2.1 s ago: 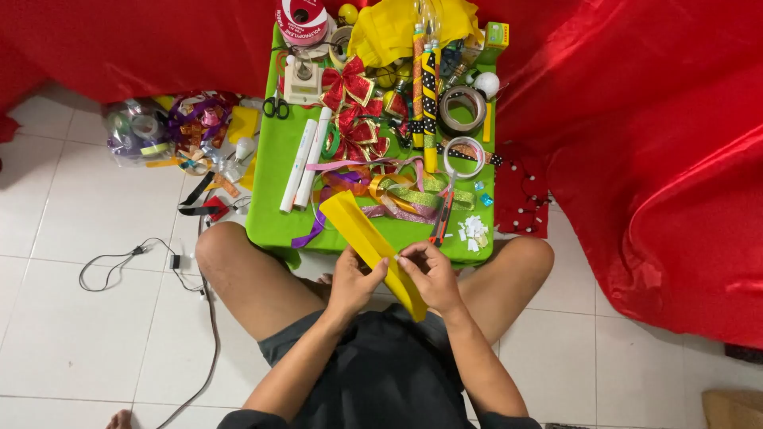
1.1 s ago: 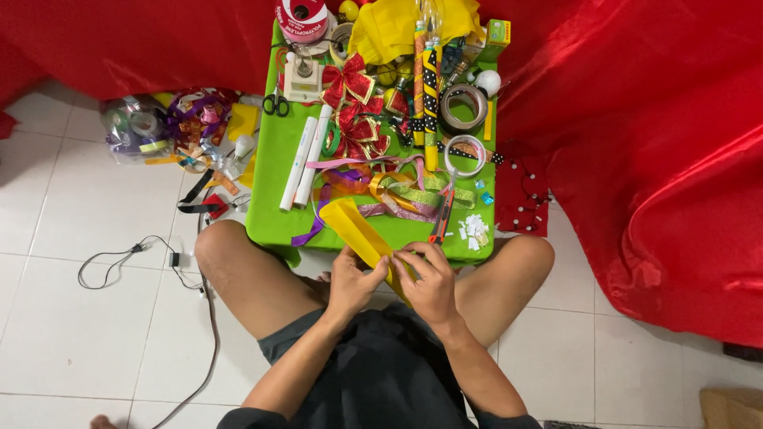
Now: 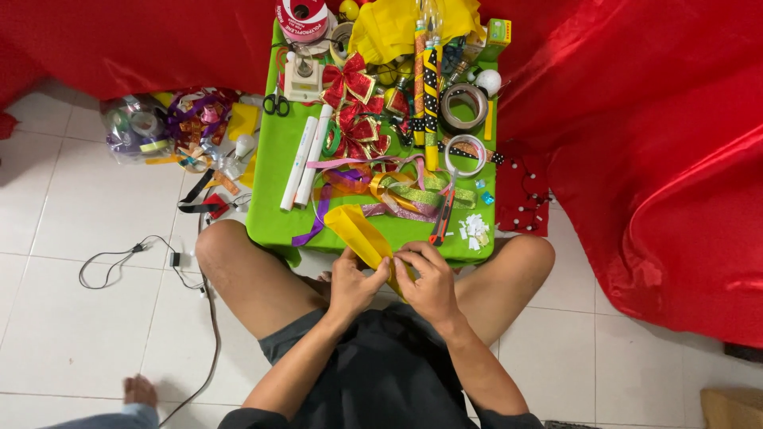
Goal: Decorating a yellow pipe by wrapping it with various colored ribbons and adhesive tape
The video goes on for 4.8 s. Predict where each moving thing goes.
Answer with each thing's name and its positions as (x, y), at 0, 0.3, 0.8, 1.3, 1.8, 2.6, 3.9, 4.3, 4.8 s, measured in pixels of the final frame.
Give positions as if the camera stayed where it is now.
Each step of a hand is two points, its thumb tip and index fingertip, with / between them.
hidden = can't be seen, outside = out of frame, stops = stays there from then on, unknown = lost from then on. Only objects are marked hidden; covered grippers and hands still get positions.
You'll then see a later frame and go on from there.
yellow fabric-wrapped pipe: (374, 251) (377, 253) (373, 250) (376, 252) (380, 239) (381, 220) (346, 227) (362, 236) (356, 232)
left hand: (390, 263)/(381, 251) (391, 263)/(380, 251) (392, 263)/(382, 250) (392, 262)/(382, 253) (395, 250)/(385, 239) (395, 229)/(386, 224) (364, 237)/(354, 228) (374, 242)/(364, 231) (377, 244)/(362, 231)
right hand: (396, 258)/(394, 256) (396, 258)/(396, 257) (399, 258)/(396, 258) (399, 258)/(396, 259) (402, 247)/(399, 245) (406, 224)/(404, 226) (490, 226)/(498, 233) (392, 272)/(394, 245) (383, 279)/(385, 252)

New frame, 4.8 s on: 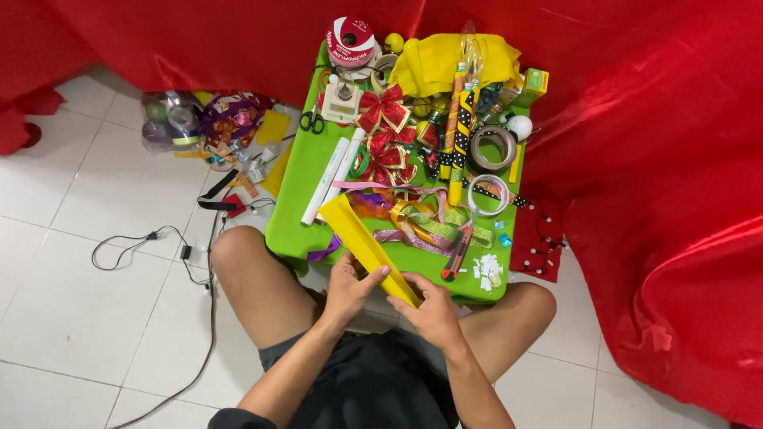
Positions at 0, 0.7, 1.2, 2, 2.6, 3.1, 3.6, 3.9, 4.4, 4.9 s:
yellow fabric-wrapped pipe: (371, 254) (383, 276) (393, 270) (388, 264) (380, 250) (372, 262) (411, 280) (406, 279) (397, 257) (392, 265)
left hand: (390, 269)/(377, 254) (389, 292)/(389, 265) (400, 288)/(397, 260) (395, 274)/(390, 252) (391, 285)/(396, 244) (383, 273)/(375, 252) (361, 282)/(373, 265) (396, 288)/(406, 282) (397, 271)/(402, 260) (392, 271)/(400, 267)
right hand: (391, 304)/(397, 277) (399, 313)/(400, 292) (407, 309)/(407, 288) (403, 298)/(401, 283) (413, 287)/(421, 265) (431, 280)/(458, 252) (444, 271)/(448, 250) (420, 266)/(425, 239) (411, 217)/(403, 211) (412, 219)/(393, 204)

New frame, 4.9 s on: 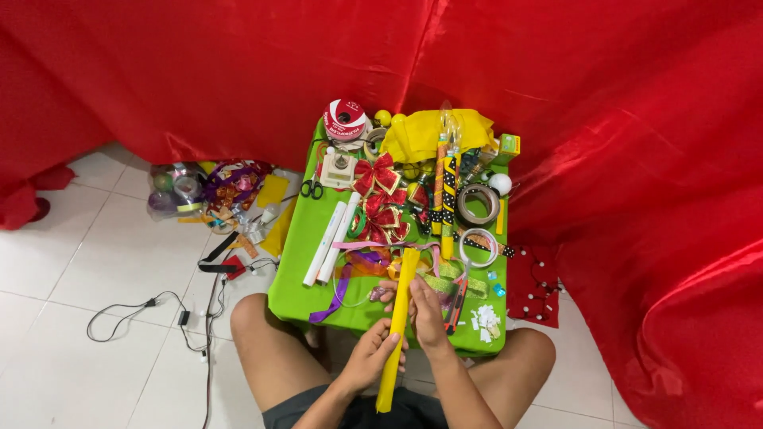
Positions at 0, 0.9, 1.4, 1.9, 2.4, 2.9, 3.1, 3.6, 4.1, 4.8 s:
yellow fabric-wrapped pipe: (397, 329) (336, 314) (306, 322) (329, 313) (355, 276) (305, 273) (323, 285) (358, 298) (352, 306) (345, 312)
sheer green ribbon: (358, 223) (358, 223) (364, 208) (397, 220) (398, 280) (422, 260) (417, 261) (398, 286) (397, 289) (375, 300)
left hand: (397, 335)/(404, 330) (336, 318)/(347, 307) (305, 324)/(317, 314) (350, 322)/(344, 306) (380, 287)/(369, 276) (334, 277)/(322, 271) (359, 294)/(343, 286) (396, 321)/(375, 306) (374, 309)/(365, 300) (366, 303)/(354, 303)
right hand: (414, 283)/(395, 268) (375, 242)/(368, 232) (376, 215)/(375, 211) (412, 227)/(407, 221) (414, 278)/(409, 280) (448, 256)/(439, 259) (434, 265)/(428, 266) (415, 295)/(412, 284) (427, 281)/(424, 280) (405, 313)/(400, 283)

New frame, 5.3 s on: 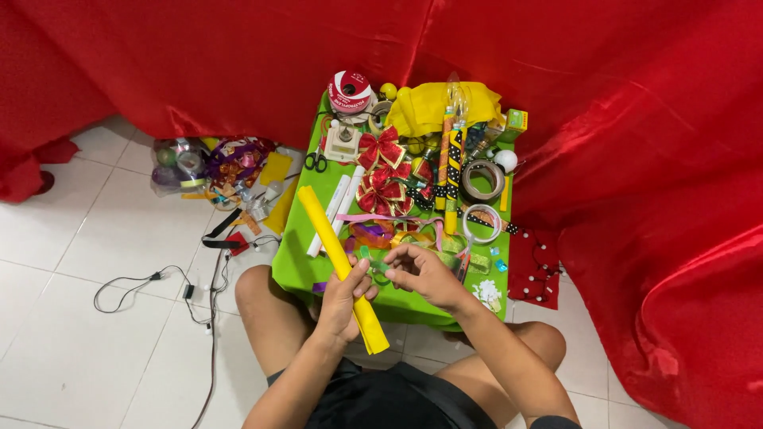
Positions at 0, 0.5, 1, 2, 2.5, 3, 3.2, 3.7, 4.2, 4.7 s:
yellow fabric-wrapped pipe: (342, 269) (351, 267) (344, 258) (303, 251) (295, 248) (290, 251) (299, 254) (353, 264) (383, 275) (397, 287)
sheer green ribbon: (374, 267) (380, 266) (382, 264) (412, 243) (487, 228) (592, 283) (578, 357) (453, 300) (423, 288) (439, 213)
left hand: (366, 261)/(353, 263) (377, 268)/(366, 265) (380, 263)/(363, 263) (330, 256)/(321, 255) (319, 253)/(311, 251) (319, 252)/(307, 255) (323, 256)/(317, 257) (359, 269)/(369, 266) (379, 291)/(388, 277) (397, 311)/(398, 286)
right hand: (388, 274)/(388, 261) (395, 270)/(394, 264) (398, 273)/(398, 265) (483, 233)/(491, 228) (631, 220)/(645, 207) outside (674, 357)/(691, 355) (503, 270)/(511, 260) (443, 251)/(461, 229) (419, 267)/(436, 206)

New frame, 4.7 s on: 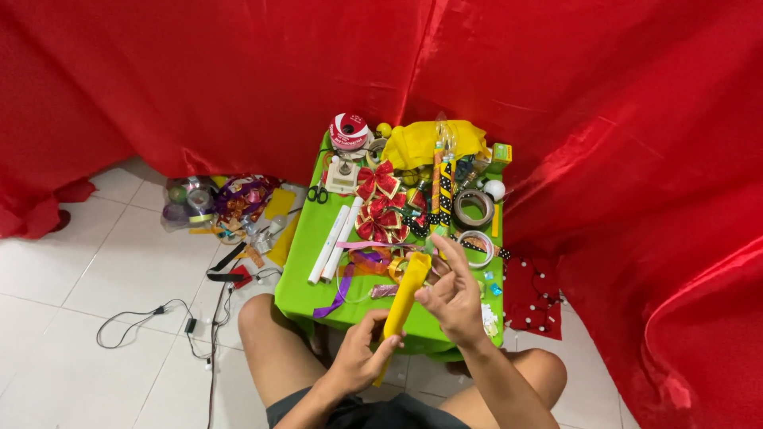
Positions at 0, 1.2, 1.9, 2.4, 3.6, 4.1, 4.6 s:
yellow fabric-wrapped pipe: (397, 317) (386, 323) (376, 325) (369, 322) (222, 295) (269, 275) (328, 296)
sheer green ribbon: (434, 244) (431, 265) (408, 285) (398, 308) (341, 287) (385, 273) (399, 281)
left hand: (397, 341)/(398, 317) (392, 316)/(385, 287) (383, 314)/(381, 289) (387, 311)/(374, 285) (229, 276)/(207, 270) (282, 258)/(261, 250) (348, 287)/(331, 271)
right hand: (416, 295)/(431, 238) (438, 282)/(437, 268) (418, 313)/(416, 283) (403, 325)/(396, 297) (464, 306)/(455, 298) (495, 289)/(491, 280) (455, 283)/(453, 269)

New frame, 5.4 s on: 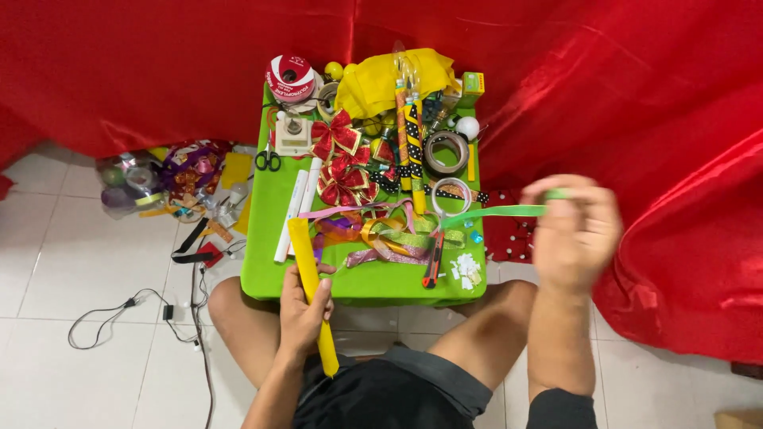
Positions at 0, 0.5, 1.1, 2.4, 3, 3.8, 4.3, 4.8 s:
yellow fabric-wrapped pipe: (314, 297) (328, 296) (345, 302) (344, 295) (344, 294) (346, 309) (344, 301) (349, 311)
sheer green ribbon: (489, 213) (551, 338) (356, 283) (371, 284) (371, 284) (363, 271) (365, 266) (359, 257)
left hand: (326, 282)/(315, 265) (329, 287)/(327, 261) (350, 297)/(347, 267) (356, 292)/(341, 263) (357, 290)/(342, 262) (358, 302)/(352, 273) (355, 298)/(346, 269) (357, 301)/(355, 273)
right hand: (551, 211)/(559, 210) (610, 387)/(609, 387) (362, 287)/(363, 270) (364, 260)/(365, 253) (366, 257)/(372, 237) (353, 258)/(347, 246) (374, 256)/(354, 237) (359, 269)/(352, 248)

